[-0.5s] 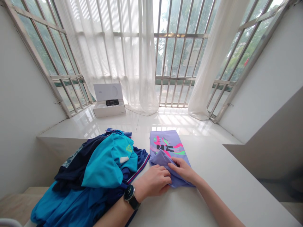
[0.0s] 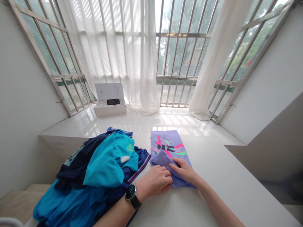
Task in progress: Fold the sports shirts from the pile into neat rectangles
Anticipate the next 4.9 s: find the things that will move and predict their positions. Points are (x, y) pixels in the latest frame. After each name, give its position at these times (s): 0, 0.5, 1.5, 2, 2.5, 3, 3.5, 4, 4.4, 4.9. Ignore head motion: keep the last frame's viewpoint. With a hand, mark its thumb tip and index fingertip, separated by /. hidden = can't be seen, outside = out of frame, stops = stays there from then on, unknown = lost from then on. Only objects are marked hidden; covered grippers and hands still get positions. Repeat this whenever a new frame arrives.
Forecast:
lavender sports shirt with neon print: (169, 155) (170, 156) (169, 154) (169, 155) (170, 157) (180, 168) (181, 172) (184, 167) (189, 164) (189, 159)
left hand: (171, 187)/(170, 185) (171, 178)/(169, 180) (162, 170)/(162, 170) (160, 161)/(165, 157) (170, 180)/(170, 166) (173, 180)/(173, 176) (190, 220)/(183, 189) (187, 218)/(194, 213) (184, 205)/(175, 188) (163, 169)/(166, 168)
right hand: (169, 163)/(170, 168) (169, 163)/(171, 168) (171, 164)/(169, 165) (169, 176)/(164, 175) (174, 165)/(172, 164) (183, 180)/(189, 186) (185, 166)/(188, 172) (203, 159)/(204, 156) (211, 159)/(214, 163) unknown

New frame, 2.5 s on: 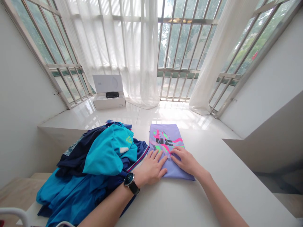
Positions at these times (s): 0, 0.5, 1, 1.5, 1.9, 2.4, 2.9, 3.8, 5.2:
lavender sports shirt with neon print: (168, 149) (178, 159) (178, 162) (181, 158) (186, 156) (187, 151) (187, 152) (180, 164) (166, 151)
left hand: (168, 170)/(168, 157) (171, 170)/(170, 166) (185, 205)/(180, 178) (182, 203)/(189, 199) (180, 192)/(172, 177) (161, 160)/(164, 159) (168, 166)/(165, 157) (162, 158)/(162, 148) (172, 189)/(170, 159)
right hand: (172, 156)/(170, 155) (180, 170)/(185, 175) (183, 157)/(185, 162) (200, 151)/(202, 148) (208, 152)/(210, 155) unknown

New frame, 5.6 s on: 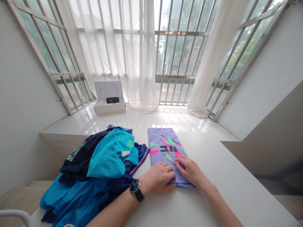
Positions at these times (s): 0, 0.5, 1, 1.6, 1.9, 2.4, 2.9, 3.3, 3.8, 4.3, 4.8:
left hand: (175, 187)/(173, 180) (175, 187)/(173, 180) (174, 181)/(171, 180) (171, 167)/(168, 173) (172, 167)/(170, 174) (173, 174)/(173, 171) (169, 169)/(174, 165) (172, 177)/(174, 178) (177, 179)/(172, 178) (173, 180)/(173, 180) (175, 183)/(184, 183)
right hand: (176, 161)/(174, 165) (177, 161)/(176, 166) (177, 161)/(177, 167) (192, 176)/(184, 160) (193, 169)/(190, 169) (188, 156)/(190, 161) (179, 198)/(175, 183) (182, 182)/(181, 184) (178, 173)/(179, 179) (183, 177)/(184, 176) (191, 170)/(198, 155)

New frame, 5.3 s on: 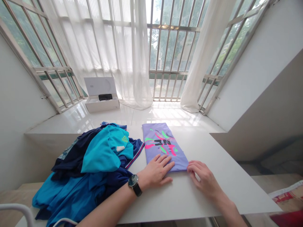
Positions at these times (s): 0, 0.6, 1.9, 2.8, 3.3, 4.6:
left hand: (174, 182)/(176, 163) (160, 180)/(163, 169) (155, 149)/(155, 148) (153, 145)/(151, 143) (150, 147)/(149, 149) (165, 164)/(165, 162)
right hand: (192, 170)/(187, 173) (171, 184)/(168, 162) (171, 149)/(171, 151) (172, 145)/(174, 148) (174, 144)/(180, 152) (171, 147)/(175, 152)

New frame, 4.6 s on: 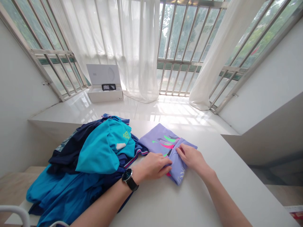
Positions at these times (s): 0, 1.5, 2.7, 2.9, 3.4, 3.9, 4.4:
lavender sports shirt with neon print: (169, 149) (180, 160) (173, 165) stops
left hand: (170, 168)/(170, 165) (178, 182)/(174, 169) (159, 140)/(158, 134) (161, 142)/(161, 135) (159, 141)/(161, 141) (157, 145)/(161, 145) (156, 146)/(160, 147)
right hand: (178, 148)/(181, 153) (177, 147)/(179, 141) (175, 148)/(172, 145) (176, 149)/(173, 145) (178, 149)/(176, 146) (185, 150)/(181, 150) (191, 151)/(187, 152)

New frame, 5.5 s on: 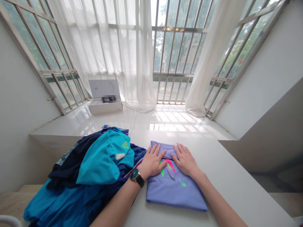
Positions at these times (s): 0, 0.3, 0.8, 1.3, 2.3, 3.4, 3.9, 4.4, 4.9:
lavender sports shirt with neon print: (173, 175) (173, 175) (173, 170) (173, 166) (167, 153) (168, 146) (169, 153) stops
right hand: (171, 155)/(173, 146) (171, 155)/(173, 146) (173, 152)/(176, 143) (175, 149)/(176, 141) (173, 155)/(172, 158) (186, 155)/(181, 153) (182, 154)/(186, 158) (182, 154)/(184, 160) (182, 151)/(190, 159)

